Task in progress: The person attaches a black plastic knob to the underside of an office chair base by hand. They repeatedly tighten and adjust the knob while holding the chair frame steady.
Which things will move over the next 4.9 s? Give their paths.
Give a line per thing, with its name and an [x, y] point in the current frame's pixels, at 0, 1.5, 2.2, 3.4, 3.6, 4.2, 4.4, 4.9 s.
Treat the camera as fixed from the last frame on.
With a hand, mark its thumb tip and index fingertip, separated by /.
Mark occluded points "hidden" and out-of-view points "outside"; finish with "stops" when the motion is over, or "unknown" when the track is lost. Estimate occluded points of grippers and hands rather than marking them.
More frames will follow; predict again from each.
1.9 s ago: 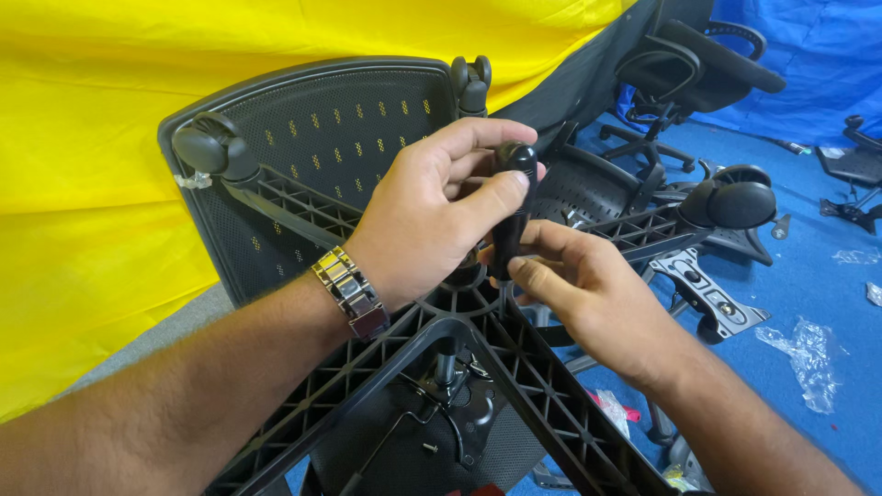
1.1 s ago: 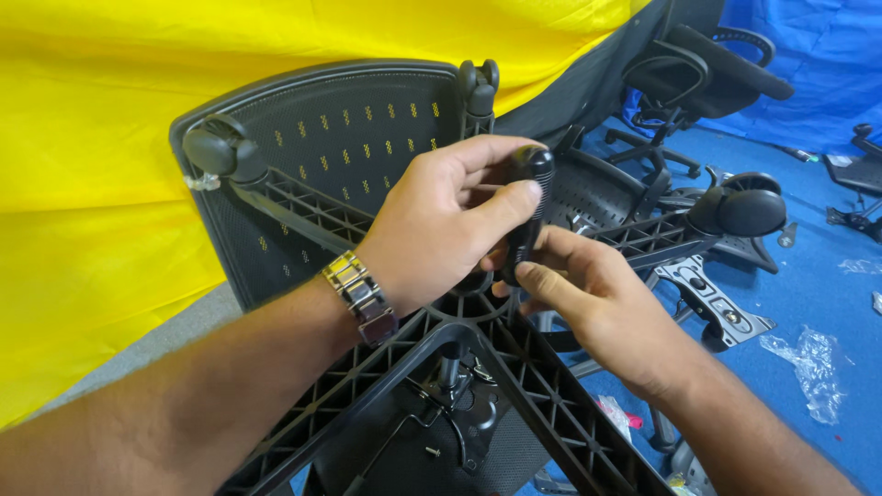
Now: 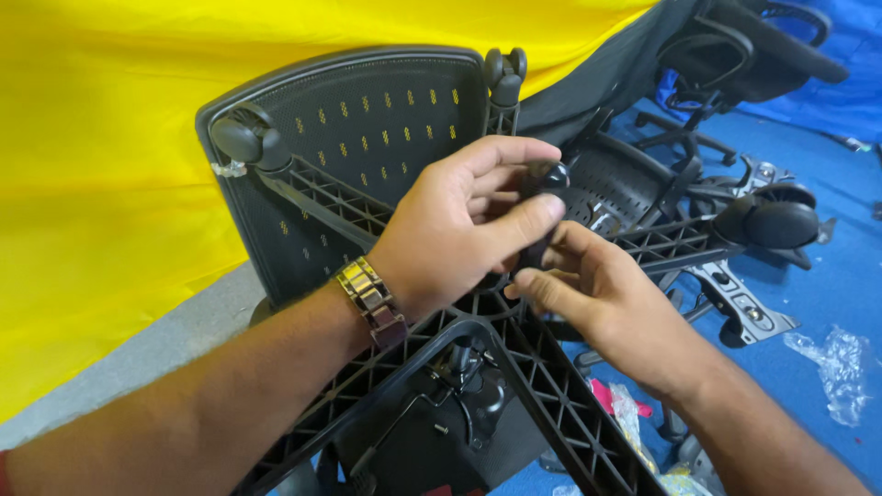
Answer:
black-handled screwdriver: [536, 234] [536, 223] [549, 229] [577, 233] [592, 220] [583, 232] [594, 230] [567, 219]
left hand: [547, 215]/[553, 163] [563, 244]/[552, 182] [574, 238]/[558, 183] [621, 252]/[598, 182] [615, 240]/[607, 183] [612, 256]/[599, 200] [605, 251]/[591, 206] [586, 240]/[583, 210]
right hand: [520, 280]/[509, 249] [543, 279]/[515, 252] [554, 293]/[542, 254] [572, 288]/[552, 253] [583, 279]/[554, 242] [572, 287]/[556, 249] [570, 282]/[549, 250] [558, 281]/[535, 256]

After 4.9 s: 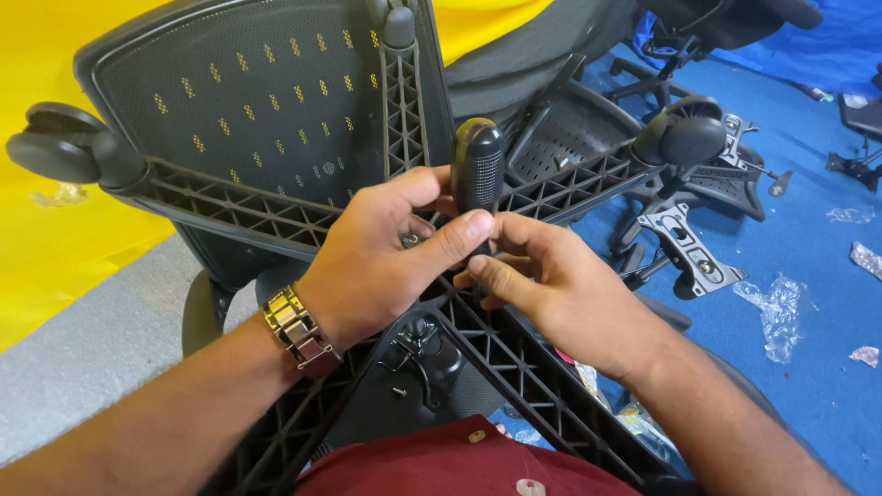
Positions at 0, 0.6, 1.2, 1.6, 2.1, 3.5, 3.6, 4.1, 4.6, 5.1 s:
black-handled screwdriver: [478, 200] [495, 211] [495, 189] [497, 188] [490, 193] [485, 198] [483, 205] [481, 199] [477, 195] [492, 199]
left hand: [489, 228]/[495, 191] [508, 248]/[500, 188] [509, 217]/[508, 174] [506, 210]/[511, 169] [508, 217]/[509, 162] [488, 193]/[493, 150] [477, 178]/[500, 160] [472, 151]/[505, 136] [506, 204]/[502, 145] [512, 219]/[513, 167]
right hand: [470, 268]/[452, 237] [474, 272]/[463, 236] [482, 254]/[462, 230] [479, 255]/[460, 231] [476, 266]/[464, 239] [479, 267]/[478, 233] [477, 256]/[461, 238] [471, 261]/[462, 250] [480, 272]/[471, 226] [470, 271]/[471, 231]

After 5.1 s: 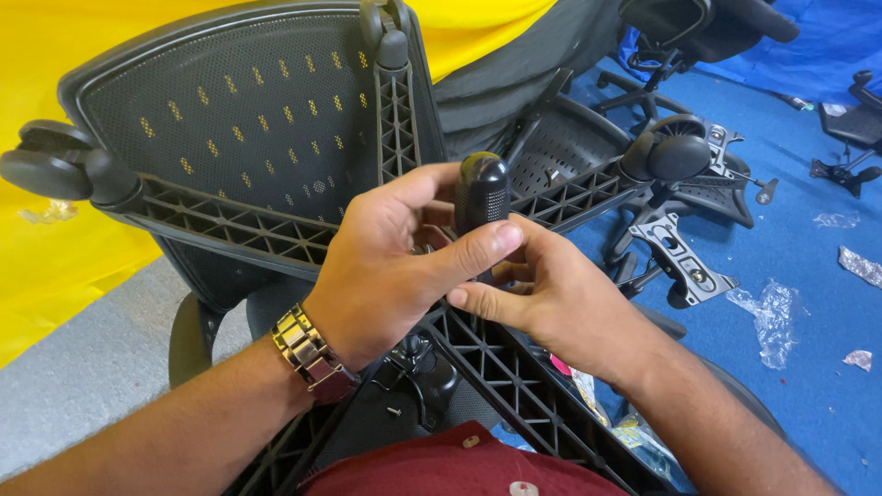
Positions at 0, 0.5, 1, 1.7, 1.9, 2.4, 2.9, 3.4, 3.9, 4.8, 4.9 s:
black-handled screwdriver: [481, 220] [481, 214] [481, 221] [500, 230] [475, 225] [467, 215] [485, 217] [488, 216] [477, 216] [580, 166] [575, 163]
left hand: [501, 242]/[502, 189] [488, 217]/[490, 156] [467, 208]/[479, 158] [513, 254]/[506, 182] [479, 221]/[485, 165] [483, 221]/[486, 167] [493, 234]/[494, 174] [497, 235]/[498, 170] [500, 238]/[492, 172] [470, 230]/[480, 213] [475, 243]/[484, 226]
right hand: [461, 293]/[461, 252] [466, 285]/[452, 237] [470, 277]/[454, 257] [462, 290]/[457, 241] [469, 265]/[460, 255] [463, 284]/[461, 265] [461, 294]/[455, 244] [460, 288]/[454, 228] [458, 293]/[445, 256] [530, 205]/[522, 175] [525, 210]/[513, 188]

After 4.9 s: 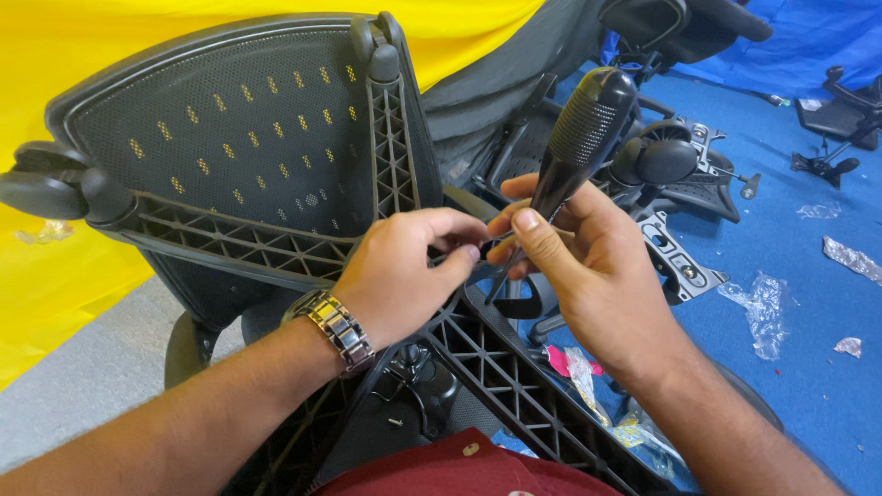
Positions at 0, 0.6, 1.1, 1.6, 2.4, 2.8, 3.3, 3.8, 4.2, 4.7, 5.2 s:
black-handled screwdriver: [566, 169] [561, 209] [541, 272] [511, 258] [490, 253] [494, 253] [496, 240] [506, 223] [524, 215] [505, 225] [518, 237]
left hand: [471, 252]/[479, 234] [499, 344]/[492, 321] [489, 267]/[507, 246] [524, 277]/[530, 198] [522, 239]/[520, 176] [523, 241]/[517, 181] [521, 221]/[510, 160] [532, 201]/[494, 137] [535, 191]/[517, 130] [520, 205]/[501, 137] [514, 207]/[506, 155]
right hand: [520, 218]/[506, 196] [529, 257]/[508, 245] [509, 330]/[495, 302] [507, 322]/[483, 297] [477, 320]/[473, 280] [475, 314]/[474, 277] [493, 294]/[490, 266] [505, 273]/[488, 264] [506, 268]/[495, 253] [510, 274]/[497, 263] [510, 279]/[504, 267]

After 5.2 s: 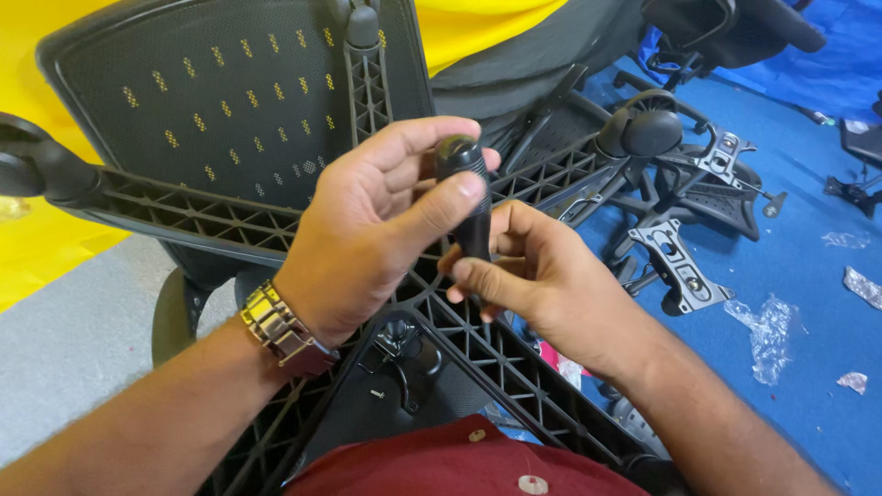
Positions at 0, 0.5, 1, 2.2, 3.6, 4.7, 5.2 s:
left hand: [458, 192]/[467, 136] [492, 207]/[492, 140] [491, 205]/[490, 146] [491, 202]/[490, 151] [491, 193]/[481, 138] [477, 180]/[480, 130] [476, 179]/[484, 139]
right hand: [459, 268]/[459, 255] [447, 275]/[440, 257] [453, 278]/[444, 255] [459, 278]/[450, 257] [451, 277]/[450, 262] [463, 264]/[444, 266] [464, 263]/[452, 257]

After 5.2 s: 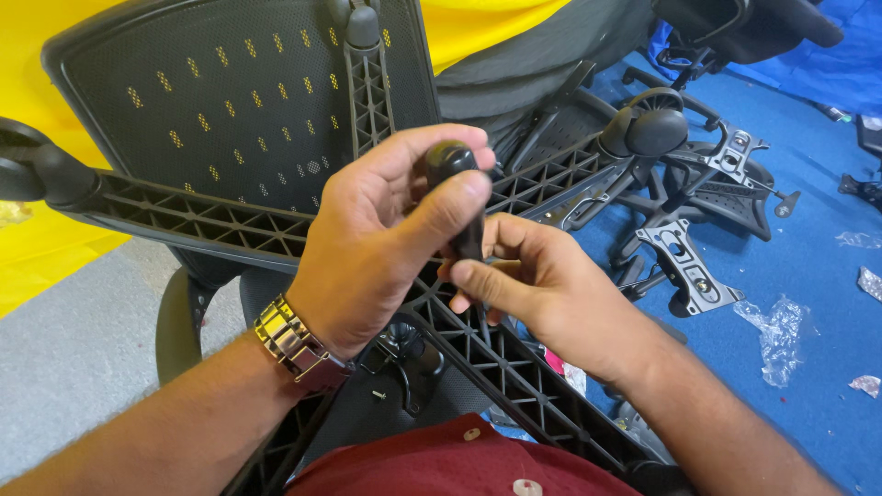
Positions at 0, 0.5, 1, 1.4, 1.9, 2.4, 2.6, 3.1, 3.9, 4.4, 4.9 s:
left hand: [471, 189]/[481, 146] [489, 194]/[484, 142] [474, 188]/[485, 147] [458, 179]/[477, 140] [473, 197]/[484, 141] [489, 201]/[489, 149] [473, 185]/[474, 129] [452, 182]/[472, 138] [448, 177]/[465, 136] [434, 170]/[456, 134] [424, 174]/[455, 137]
right hand: [461, 272]/[449, 265] [448, 280]/[456, 272] [448, 284]/[462, 268] [452, 285]/[461, 276] [455, 274]/[465, 263] [445, 288]/[448, 267] [472, 269]/[450, 276] [463, 272]/[458, 268] [466, 259]/[449, 271] stops

